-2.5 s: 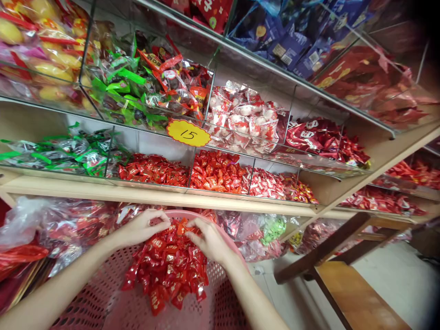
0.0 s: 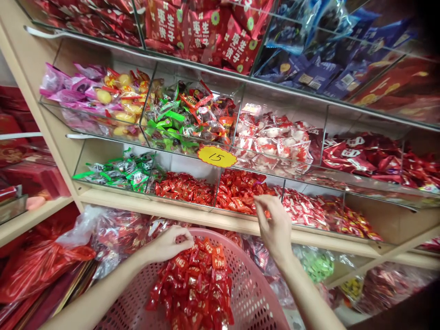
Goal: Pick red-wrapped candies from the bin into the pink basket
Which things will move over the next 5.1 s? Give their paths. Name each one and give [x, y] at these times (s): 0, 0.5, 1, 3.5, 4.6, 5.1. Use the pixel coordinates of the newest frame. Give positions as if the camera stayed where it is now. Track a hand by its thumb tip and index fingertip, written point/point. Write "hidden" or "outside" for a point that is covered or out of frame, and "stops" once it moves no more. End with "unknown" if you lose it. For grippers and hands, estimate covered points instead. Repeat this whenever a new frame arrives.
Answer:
red-wrapped candy: [265, 210] [217, 241] [231, 237] hidden hidden hidden
red-wrapped candy: hidden hidden hidden hidden [249, 194] [236, 215]
left hand: [193, 243]/[192, 246] [196, 235]/[194, 241] [197, 233]/[196, 239] unknown
right hand: [256, 206]/[251, 201] [217, 239]/[215, 242] [226, 234]/[223, 239] unknown

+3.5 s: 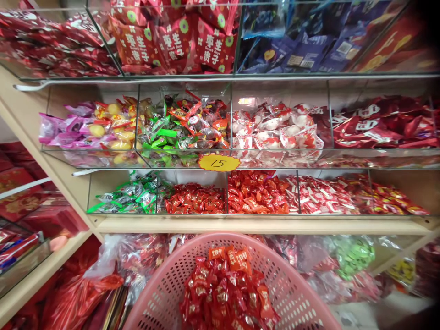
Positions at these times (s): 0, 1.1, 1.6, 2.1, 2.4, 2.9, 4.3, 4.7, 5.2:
pink perforated plastic basket: hidden hidden [226, 318] [226, 323] [222, 310] [232, 306] [231, 310] [230, 313] [230, 320]
red-wrapped candy: hidden [261, 194] [251, 221] [225, 277] [220, 262] hidden hidden hidden hidden
red-wrapped candy: hidden hidden hidden hidden hidden [266, 205] [260, 208] [255, 203] [253, 264]

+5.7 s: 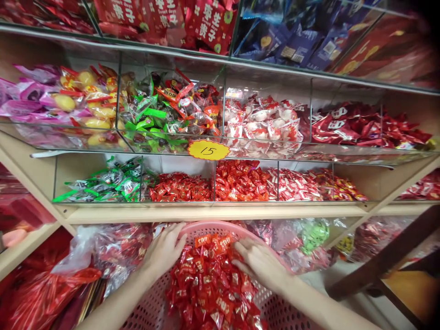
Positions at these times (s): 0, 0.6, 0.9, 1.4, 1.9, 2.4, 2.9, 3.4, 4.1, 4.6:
pink perforated plastic basket: [213, 289] [216, 288] [216, 294] [216, 297] [215, 291] [215, 293] [214, 295] [217, 296] [209, 298] [209, 298]
red-wrapped candy: hidden [253, 189] [263, 193] [239, 262] hidden hidden hidden hidden hidden hidden
red-wrapped candy: hidden hidden hidden hidden hidden hidden [241, 195] [247, 191] [211, 247] [207, 243]
left hand: [184, 234]/[187, 223] [184, 234]/[187, 223] [185, 234]/[189, 224] [185, 235]/[190, 224] [185, 234]/[188, 224] [184, 234]/[187, 224] [184, 235]/[187, 224] [182, 237]/[188, 225] [201, 250]/[197, 261] [197, 244]/[199, 253]
right hand: [237, 257]/[237, 255] [250, 188]/[252, 187] [256, 195]/[256, 196] [235, 263]/[242, 272] [243, 217]/[243, 221] [247, 199]/[241, 197] [239, 200]/[245, 200] [239, 194]/[242, 198] [210, 256]/[207, 242] [216, 242]/[212, 246]

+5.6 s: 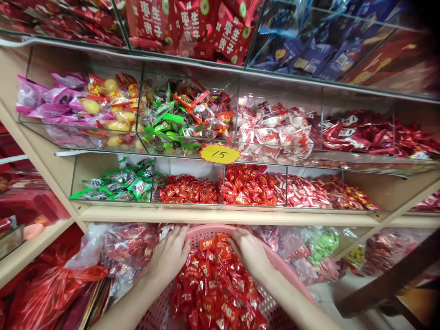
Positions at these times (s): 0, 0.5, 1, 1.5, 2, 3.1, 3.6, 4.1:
pink perforated plastic basket: [217, 291] [218, 285] [219, 294] [221, 299] [220, 292] [223, 273] [224, 282] [222, 276]
red-wrapped candy: hidden [253, 191] [254, 191] [246, 251] [246, 252] hidden hidden hidden
red-wrapped candy: hidden hidden hidden hidden hidden [279, 177] [340, 254] hidden
right hand: [233, 238]/[230, 241] [251, 191]/[252, 189] [251, 196]/[251, 187] [253, 257]/[246, 256] [252, 259]/[246, 259] [287, 190]/[286, 196] [358, 242]/[338, 243] [343, 280]/[349, 296]

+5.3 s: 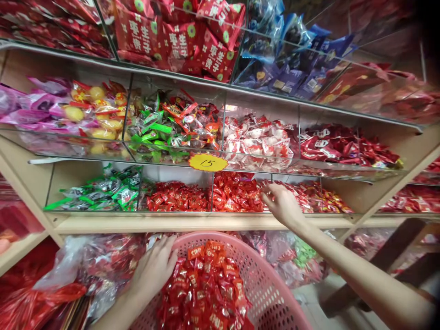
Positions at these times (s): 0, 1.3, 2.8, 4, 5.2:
pink perforated plastic basket: [208, 296] [207, 317] [209, 306] [208, 311] [207, 301]
red-wrapped candy: [265, 192] [234, 278] hidden hidden hidden
red-wrapped candy: hidden hidden [239, 206] [234, 237] hidden
right hand: [263, 193]/[263, 197] [234, 286]/[233, 284] [238, 207]/[238, 213] [237, 238]/[237, 238] [236, 198]/[236, 196]

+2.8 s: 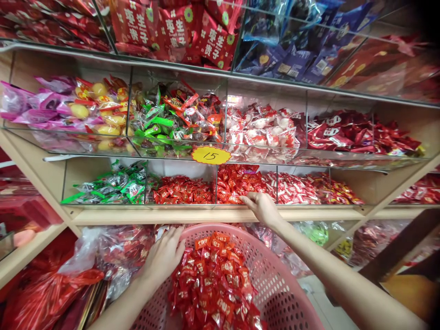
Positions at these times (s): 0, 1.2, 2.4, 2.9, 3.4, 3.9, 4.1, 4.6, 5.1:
red-wrapped candy: [243, 198] [238, 227] hidden hidden hidden hidden hidden hidden hidden
red-wrapped candy: hidden hidden [242, 189] [253, 190] [211, 240] [210, 244] [212, 242] [215, 240] hidden
left hand: [181, 239]/[183, 228] [181, 240]/[183, 229] [180, 240]/[182, 229] [179, 240]/[182, 230] [200, 250]/[203, 236] [204, 253]/[208, 246] [204, 254]/[211, 247] [202, 250]/[204, 244] [227, 260]/[225, 254]
right hand: [242, 199]/[243, 205] [241, 228]/[241, 229] [240, 190]/[240, 188] [248, 189]/[245, 192] [219, 236]/[218, 239] [215, 245]/[212, 243] [212, 254]/[210, 250] [227, 237]/[225, 234] [241, 233]/[240, 233]

